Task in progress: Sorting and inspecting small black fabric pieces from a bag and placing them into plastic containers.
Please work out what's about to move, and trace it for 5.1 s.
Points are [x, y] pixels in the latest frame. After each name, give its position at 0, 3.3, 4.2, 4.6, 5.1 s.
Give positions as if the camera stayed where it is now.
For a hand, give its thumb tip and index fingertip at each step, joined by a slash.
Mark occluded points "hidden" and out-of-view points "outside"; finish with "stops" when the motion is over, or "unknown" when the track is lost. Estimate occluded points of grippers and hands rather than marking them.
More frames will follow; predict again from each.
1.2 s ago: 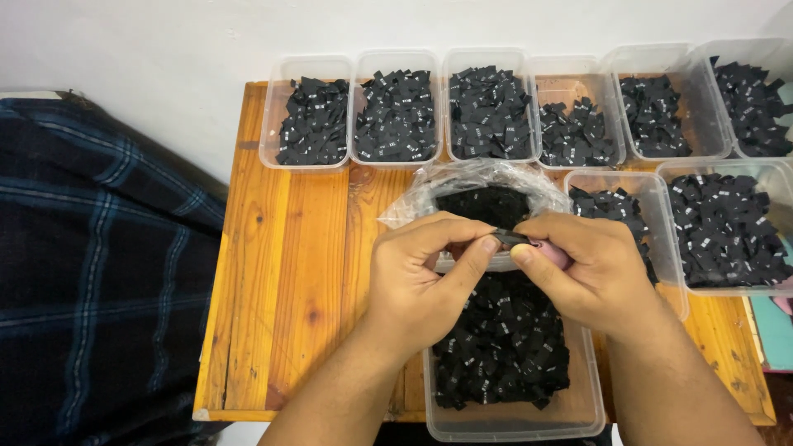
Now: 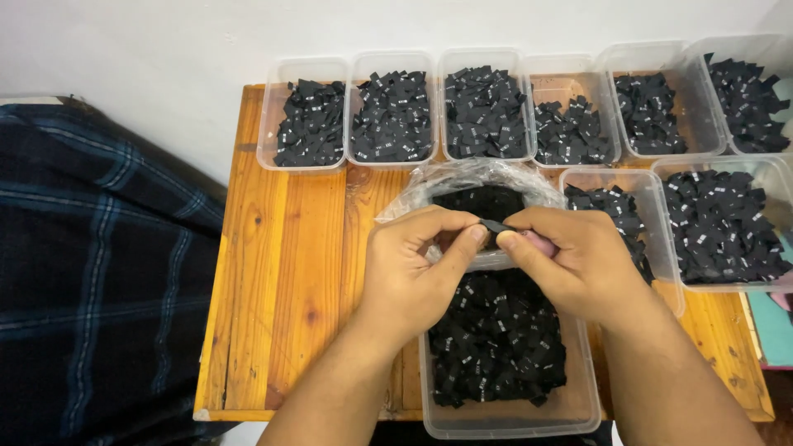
pink-handled thread snips: [525, 239] hidden [708, 311] [594, 212] [561, 231]
left hand: [478, 226]/[484, 230] [476, 298]/[492, 309] [505, 289]/[489, 310] [497, 254]/[501, 247] [492, 244]/[494, 243]

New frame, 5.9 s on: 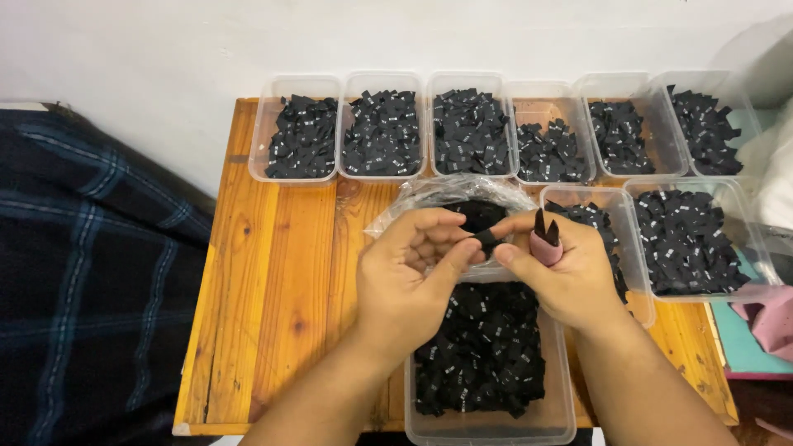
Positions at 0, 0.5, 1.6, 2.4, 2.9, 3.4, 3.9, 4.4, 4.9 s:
pink-handled thread snips: [545, 242] [564, 231] [554, 218] [497, 248] stops
small black fabric label: [484, 238] [491, 234] [471, 214] [466, 227] [463, 228] [466, 232] [468, 233] stops
left hand: [473, 244]/[462, 219] [470, 241]/[462, 210] [463, 216]/[468, 205] [462, 231]/[471, 221] [463, 233]/[472, 227] [467, 236]/[476, 230] [468, 237]/[476, 229] [471, 242]/[473, 232] [471, 240]/[472, 234]
right hand: [497, 245]/[495, 229] [509, 230]/[511, 227] [525, 214]/[510, 208] [497, 243]/[480, 254] [495, 245]/[480, 261] stops

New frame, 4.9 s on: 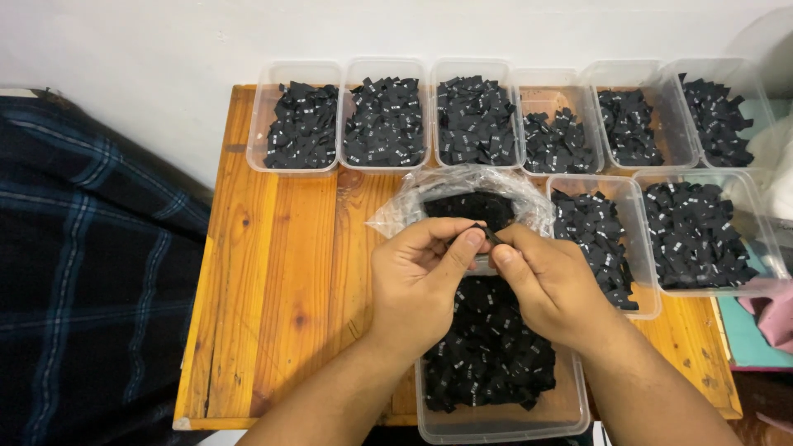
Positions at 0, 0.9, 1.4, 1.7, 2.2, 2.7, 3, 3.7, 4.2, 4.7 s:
pink-handled thread snips: [499, 244] [500, 244] [500, 243] [501, 244] [503, 243] [504, 241] [502, 243] [503, 243] [508, 234] [516, 227]
left hand: [480, 234]/[480, 228] [480, 236]/[483, 226] [480, 235]/[486, 225] [479, 235]/[484, 225] [484, 237]/[489, 228] [474, 232]/[482, 224] [475, 232]/[482, 223] [485, 237]/[489, 230] [467, 224]/[479, 208] [467, 225]/[481, 211]
right hand: [507, 239]/[488, 261] [508, 239]/[488, 263] [509, 241]/[491, 264] [509, 239]/[490, 266] [512, 240]/[491, 265] [514, 238]/[493, 269] [508, 241]/[491, 268] [510, 241]/[491, 267] [517, 235]/[487, 247] [525, 228]/[489, 209]

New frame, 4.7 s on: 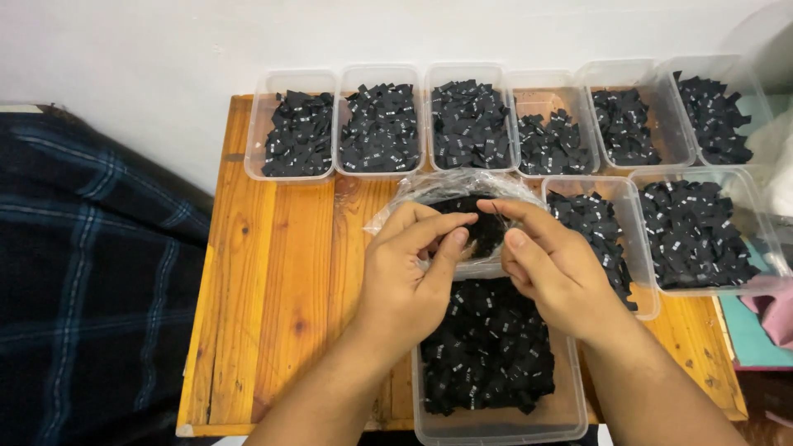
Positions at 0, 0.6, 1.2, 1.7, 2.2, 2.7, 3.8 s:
pink-handled thread snips: [509, 230] [514, 238] [537, 246] [544, 233] [517, 243] [519, 249] [508, 254]
small black fabric label: [471, 227] [470, 239] [484, 249] [485, 239] [465, 238] stops
left hand: [459, 229]/[472, 216] [463, 232]/[454, 230] [477, 252]/[473, 231] [483, 249]/[475, 231] [459, 242]/[451, 234] [453, 238]/[458, 229] [468, 240]/[471, 225]
right hand: [517, 231]/[483, 212] [505, 239]/[498, 206] [499, 251]/[498, 246] [502, 243]/[498, 236] [524, 244]/[491, 240] [505, 244]/[491, 233] [496, 252]/[484, 237]

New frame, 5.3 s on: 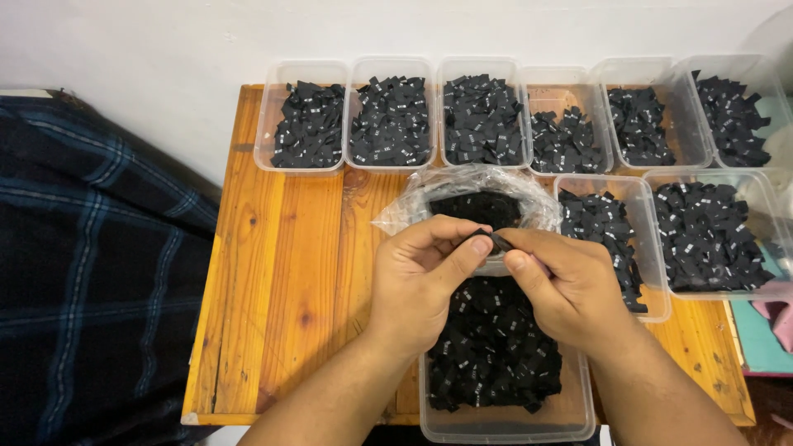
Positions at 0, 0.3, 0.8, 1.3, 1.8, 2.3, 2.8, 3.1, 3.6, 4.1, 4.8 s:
pink-handled thread snips: [519, 253] [519, 253] [520, 252] [521, 253] [520, 253] [521, 252] [522, 253] [521, 253] [520, 253] [541, 225] [560, 222]
small black fabric label: [481, 234] [481, 234] [481, 231] [481, 234] [485, 235] [479, 233] [489, 238] [490, 238] [491, 238] [483, 228] [385, 155]
left hand: [488, 241]/[486, 228] [487, 241]/[485, 230] [484, 239]/[484, 229] [484, 240]/[484, 230] [484, 242]/[485, 230] [483, 240]/[483, 230] [491, 243]/[491, 232] [493, 244]/[493, 230] [492, 244]/[492, 229] [473, 239]/[483, 209] [386, 163]/[386, 158]
right hand: [514, 251]/[494, 242] [514, 251]/[494, 242] [516, 248]/[495, 240] [514, 250]/[496, 239] [514, 251]/[494, 242] [515, 247]/[494, 240] [515, 249]/[495, 240] [513, 248]/[491, 240] [513, 248]/[492, 242] [538, 228]/[512, 218] [549, 225]/[528, 207]

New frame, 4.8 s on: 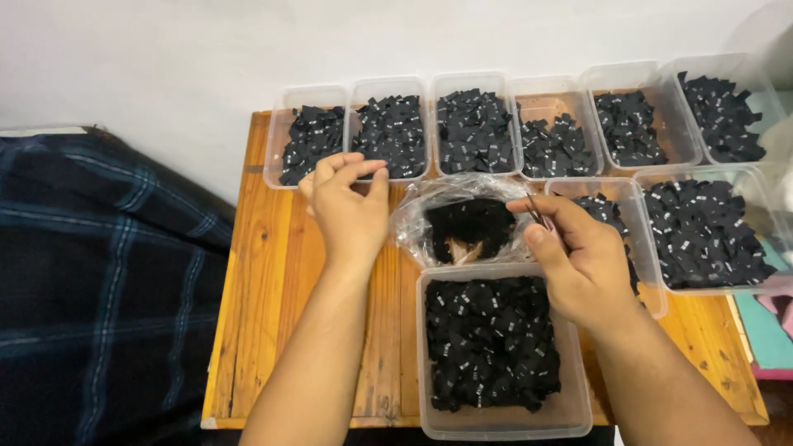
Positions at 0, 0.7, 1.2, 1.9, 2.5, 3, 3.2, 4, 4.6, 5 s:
pink-handled thread snips: [544, 223] [547, 233] [544, 239] [542, 238] [544, 241] [529, 252] [538, 251] [540, 258] [541, 257] [536, 254]
left hand: [383, 176]/[382, 171] [472, 262]/[482, 245] [470, 301]/[469, 309] [492, 305]/[500, 291] [474, 253]/[473, 231] [475, 247]/[466, 221] [483, 254]/[470, 222] [485, 258]/[486, 240] [486, 260]/[489, 243] [470, 248]/[476, 240]
right hand: [533, 226]/[514, 210] [518, 229]/[514, 208] [510, 236]/[509, 213] [507, 245]/[505, 214] [518, 241]/[508, 214] [499, 255]/[491, 232] [502, 251]/[500, 236] [504, 256]/[501, 253] [505, 252]/[498, 252] [510, 256]/[497, 239]

